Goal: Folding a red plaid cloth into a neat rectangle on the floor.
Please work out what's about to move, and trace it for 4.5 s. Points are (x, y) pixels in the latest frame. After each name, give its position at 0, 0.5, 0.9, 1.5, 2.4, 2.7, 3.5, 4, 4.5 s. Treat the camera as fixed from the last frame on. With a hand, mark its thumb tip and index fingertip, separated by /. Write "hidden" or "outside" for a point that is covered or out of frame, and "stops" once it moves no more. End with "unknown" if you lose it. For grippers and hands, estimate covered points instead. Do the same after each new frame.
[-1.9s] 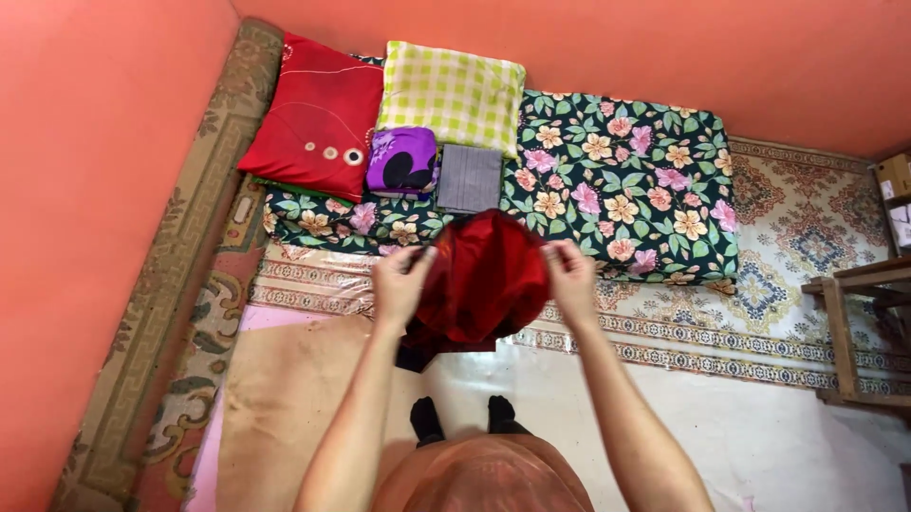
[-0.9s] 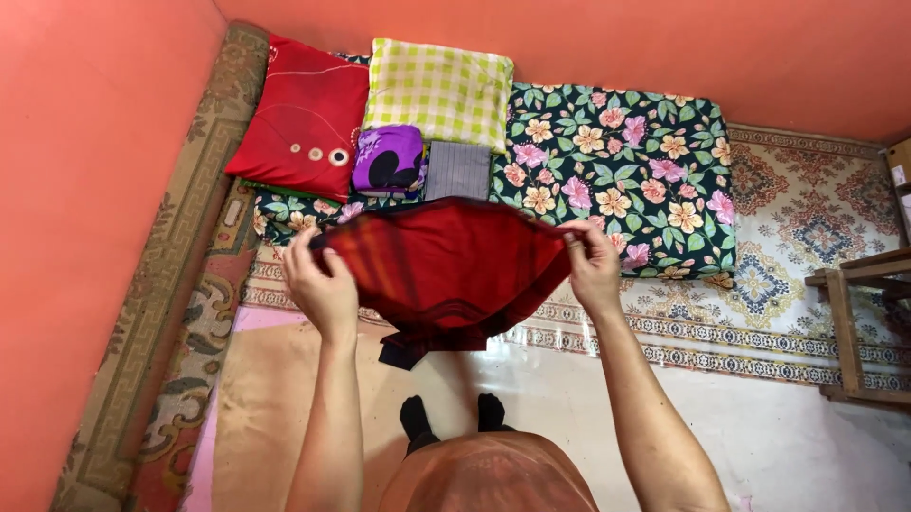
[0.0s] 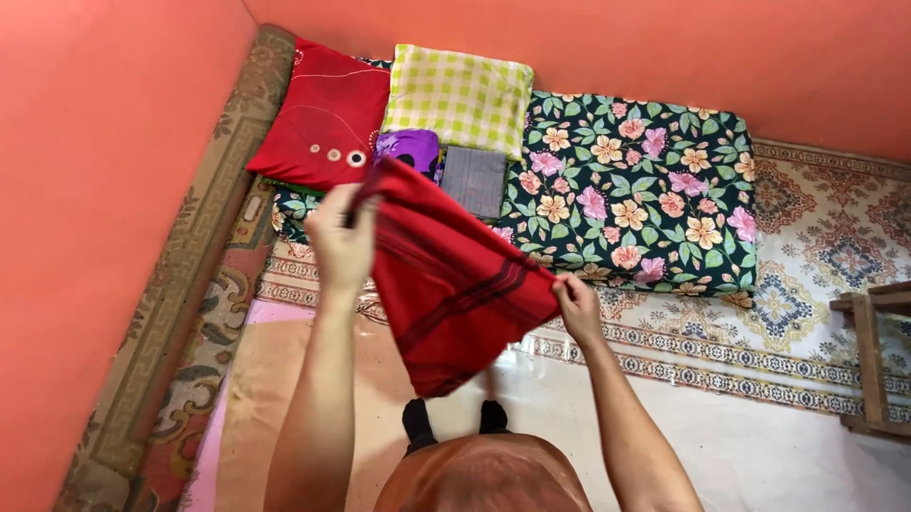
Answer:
red plaid cloth: (448, 282) (460, 285) (527, 319) (513, 296) (505, 271) (547, 301) (539, 315) (500, 298) (487, 276)
left hand: (376, 196)/(382, 189) (397, 248)/(390, 209) (485, 278)/(493, 277) (460, 246)/(464, 241) (405, 251)/(396, 233) (514, 286)/(520, 281) (550, 266)/(550, 270) (511, 253)/(510, 250) (454, 234)/(447, 222)
right hand: (552, 285)/(548, 285) (528, 306)/(534, 313) (547, 317)/(554, 319) (563, 308)/(566, 300) (626, 264)/(630, 274) (590, 274)/(597, 273) (573, 273)/(580, 249) (517, 300)/(513, 282) (521, 237)/(514, 242)

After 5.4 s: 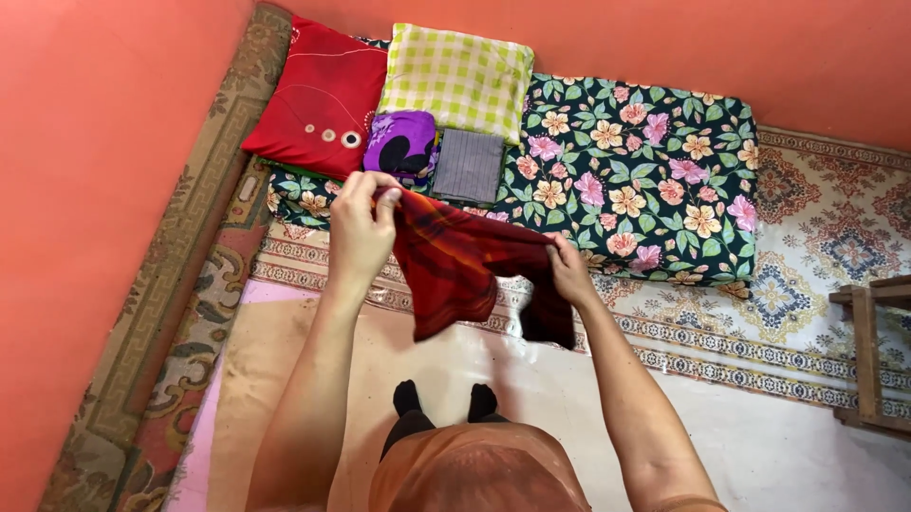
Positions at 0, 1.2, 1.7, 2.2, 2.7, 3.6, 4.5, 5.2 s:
red plaid cloth: (470, 259) (485, 268) (465, 261) (489, 272) (490, 279) (456, 296) (492, 280) (476, 306)
left hand: (396, 190)/(398, 190) (463, 228)/(463, 233) (423, 236)/(413, 241) (366, 256)/(362, 227) (361, 266)/(368, 258) (341, 258)/(341, 255) (387, 271)/(387, 268) (412, 363)/(413, 356)
right hand: (547, 247)/(534, 241) (570, 256)/(545, 297) (537, 251)/(548, 227) (627, 244)/(628, 225) (618, 279)/(617, 270) (583, 306)/(583, 298) (605, 266)/(600, 260) (541, 352)/(539, 349)

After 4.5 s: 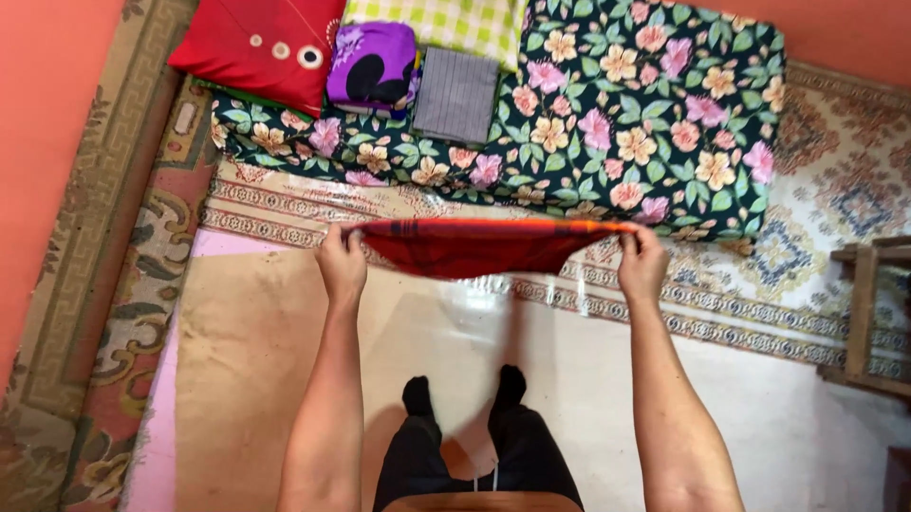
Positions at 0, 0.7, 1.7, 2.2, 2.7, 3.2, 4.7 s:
red plaid cloth: (487, 246) (462, 262) (464, 311) (469, 328) stops
left hand: (354, 233)/(354, 230) (390, 325)/(390, 317) (415, 372)/(413, 357) (431, 345)/(416, 325) (453, 344)/(453, 326) (437, 332)/(431, 329) (434, 283)/(431, 270)
right hand: (626, 231)/(620, 224) (532, 314)/(529, 311) (509, 375)/(516, 367) (503, 382)/(507, 368) (481, 337)/(481, 324) (484, 345)/(472, 323) (471, 313)/(465, 289)

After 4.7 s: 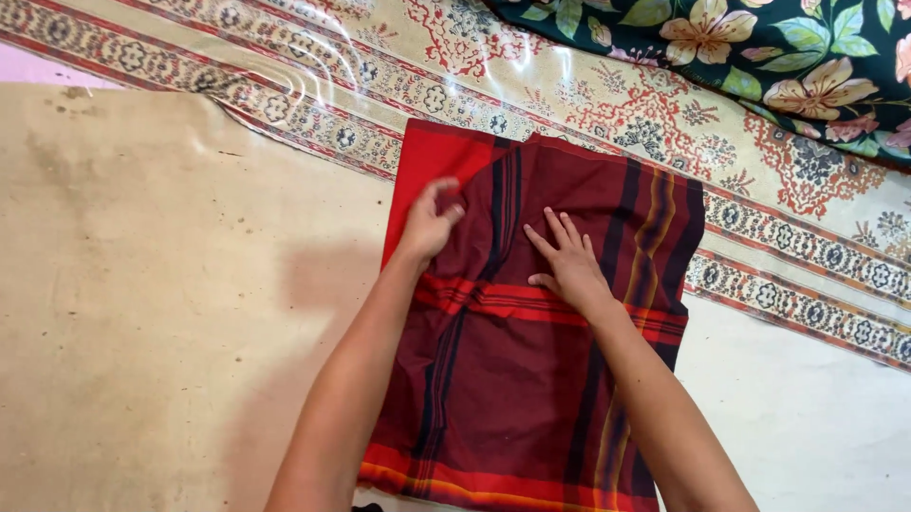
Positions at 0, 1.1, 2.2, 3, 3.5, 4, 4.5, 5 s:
red plaid cloth: (530, 316) (542, 246) (533, 258) (537, 344) (539, 319) (533, 294) (509, 323) (509, 341)
left hand: (462, 210)/(456, 180) (441, 298)/(438, 257) (395, 419)/(433, 371) (392, 326)/(398, 306) (419, 227)/(424, 213) (480, 321)/(471, 265) (478, 332)/(449, 326) (451, 340)/(428, 276)
right hand: (531, 283)/(525, 230) (567, 289)/(563, 254) (587, 443)/(578, 401) (656, 380)/(647, 373) (708, 284)/(704, 275) (605, 325)/(618, 288) (636, 314)/(640, 285) (587, 349)/(580, 320)

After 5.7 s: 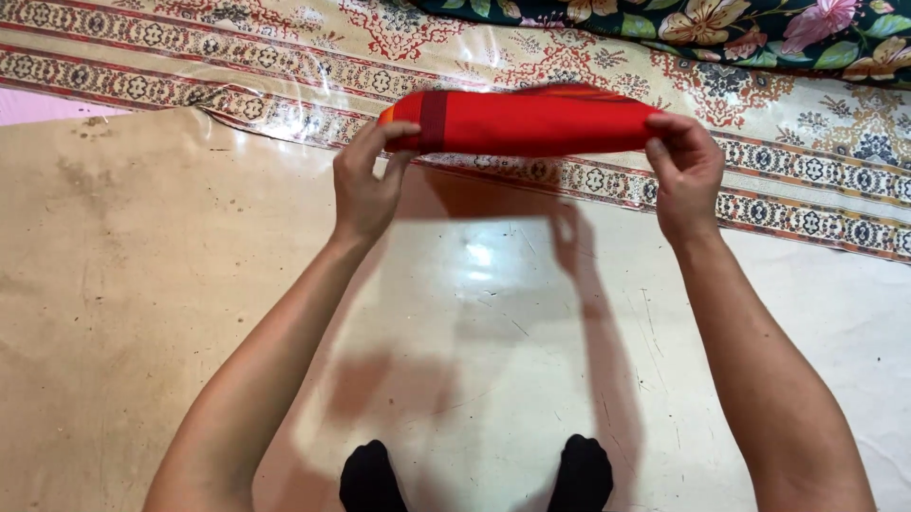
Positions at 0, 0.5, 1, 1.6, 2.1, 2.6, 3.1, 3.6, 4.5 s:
red plaid cloth: (524, 122) (492, 226) (474, 239) (485, 215) (490, 191) (488, 202) (486, 212) (452, 178) outside
left hand: (417, 147)/(423, 128) (399, 281)/(393, 264) (396, 275)/(392, 275) (463, 231)/(451, 201) (458, 211)/(456, 177) (476, 234)/(475, 202) (438, 241)/(427, 204) (384, 227)/(398, 178) outside
right hand: (649, 139)/(650, 117) (560, 268)/(566, 261) (553, 268)/(564, 227) (522, 233)/(539, 203) (524, 215)/(543, 170) (524, 220)/(532, 184) (540, 234)/(543, 204) (527, 194)/(520, 177) outside

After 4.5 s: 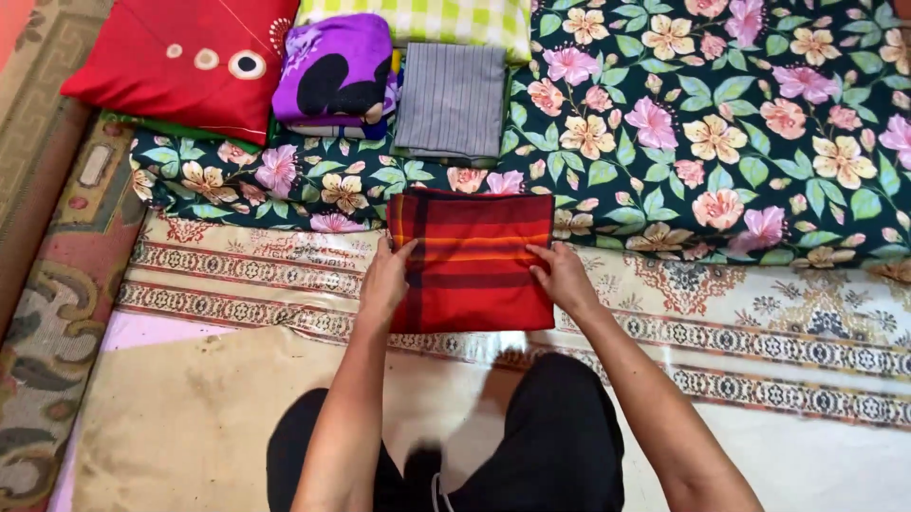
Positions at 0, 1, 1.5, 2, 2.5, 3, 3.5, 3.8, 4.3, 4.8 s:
red plaid cloth: (471, 260) (463, 128) (458, 100) (460, 100) (456, 86) (449, 93) (447, 85) stops
left hand: (396, 281)/(415, 245) (402, 139)/(418, 113) (401, 120)/(410, 101) (431, 138)/(427, 111) (419, 95)/(421, 80) (438, 109)/(432, 86) (434, 112)/(425, 89) (409, 35)/(404, 1) outside outside
right hand: (532, 270)/(526, 247) (522, 151)/(516, 131) (515, 96)/(500, 88) (490, 132)/(499, 106) (498, 95)/(493, 75) (461, 113)/(464, 95) (467, 124)/(476, 107) (486, 49)/(495, 21) outside outside

